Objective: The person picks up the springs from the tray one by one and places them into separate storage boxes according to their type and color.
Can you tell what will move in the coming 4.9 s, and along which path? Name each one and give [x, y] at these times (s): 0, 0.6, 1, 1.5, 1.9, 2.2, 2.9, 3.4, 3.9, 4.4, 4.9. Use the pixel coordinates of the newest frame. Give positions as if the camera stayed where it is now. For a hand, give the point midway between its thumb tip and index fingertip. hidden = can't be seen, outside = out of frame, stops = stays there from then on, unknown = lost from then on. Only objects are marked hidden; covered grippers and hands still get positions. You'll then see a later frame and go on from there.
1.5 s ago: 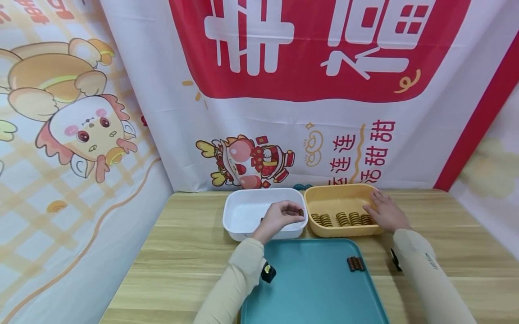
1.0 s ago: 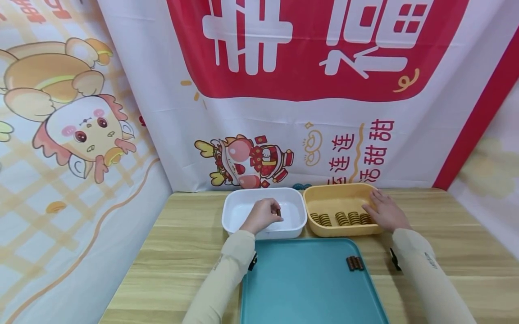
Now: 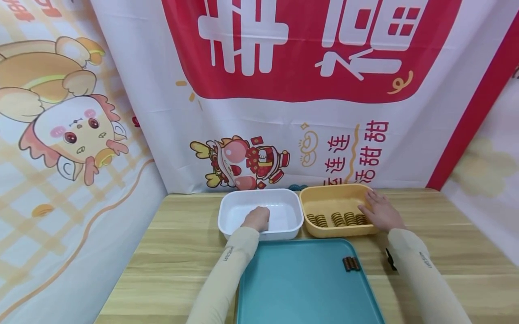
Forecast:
small brown spring: [346, 265] [346, 265] [346, 265] [346, 265] [346, 265] [346, 265] hidden hidden hidden [346, 260] [347, 253]
left hand: [264, 224] [266, 224] [281, 214] [333, 246] [339, 263] [342, 266] [342, 265] [343, 264] [344, 265] [341, 265] [345, 255]

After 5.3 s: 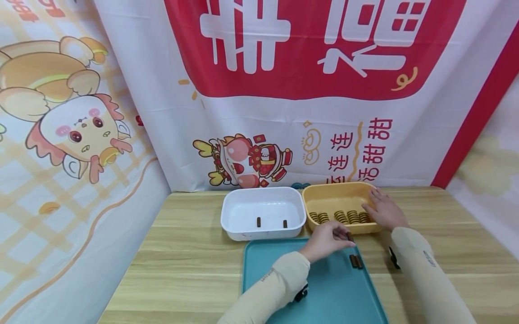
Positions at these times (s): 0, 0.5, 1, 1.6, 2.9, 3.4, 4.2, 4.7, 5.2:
small brown spring: [349, 238] [346, 230] [339, 224] [320, 212] hidden hidden [285, 224] stops
left hand: [348, 239] [345, 232] [340, 225] [324, 211] [282, 223] [279, 223] [322, 215] [351, 259] [351, 266]

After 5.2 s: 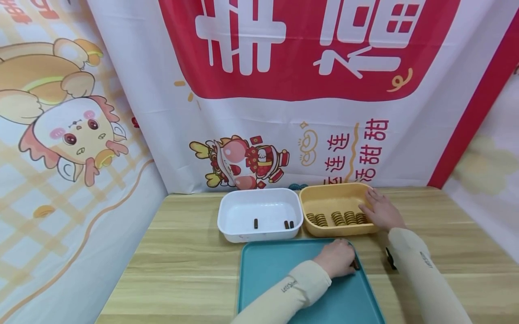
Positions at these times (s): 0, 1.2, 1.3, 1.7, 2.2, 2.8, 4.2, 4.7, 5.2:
small brown spring: hidden [353, 250] [353, 248] [355, 240] [346, 232] [326, 218] [275, 214] [266, 225] [267, 226]
left hand: [348, 267] [351, 251] [351, 249] [352, 243] [344, 234] [328, 220] [272, 216] [264, 227] [264, 229]

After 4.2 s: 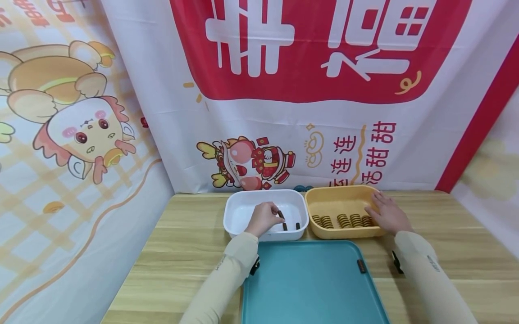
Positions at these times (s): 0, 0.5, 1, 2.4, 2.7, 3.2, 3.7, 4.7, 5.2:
small brown spring: [281, 215] [272, 226] [273, 227] [289, 227] stops
small brown spring: [362, 266] [362, 266] [362, 266] [362, 266] [362, 266] [362, 266] [363, 261] [367, 250] [363, 231]
left hand: [278, 217] [270, 227] [270, 229] [351, 253] [351, 260] [352, 265] [355, 270] [364, 252] [360, 233]

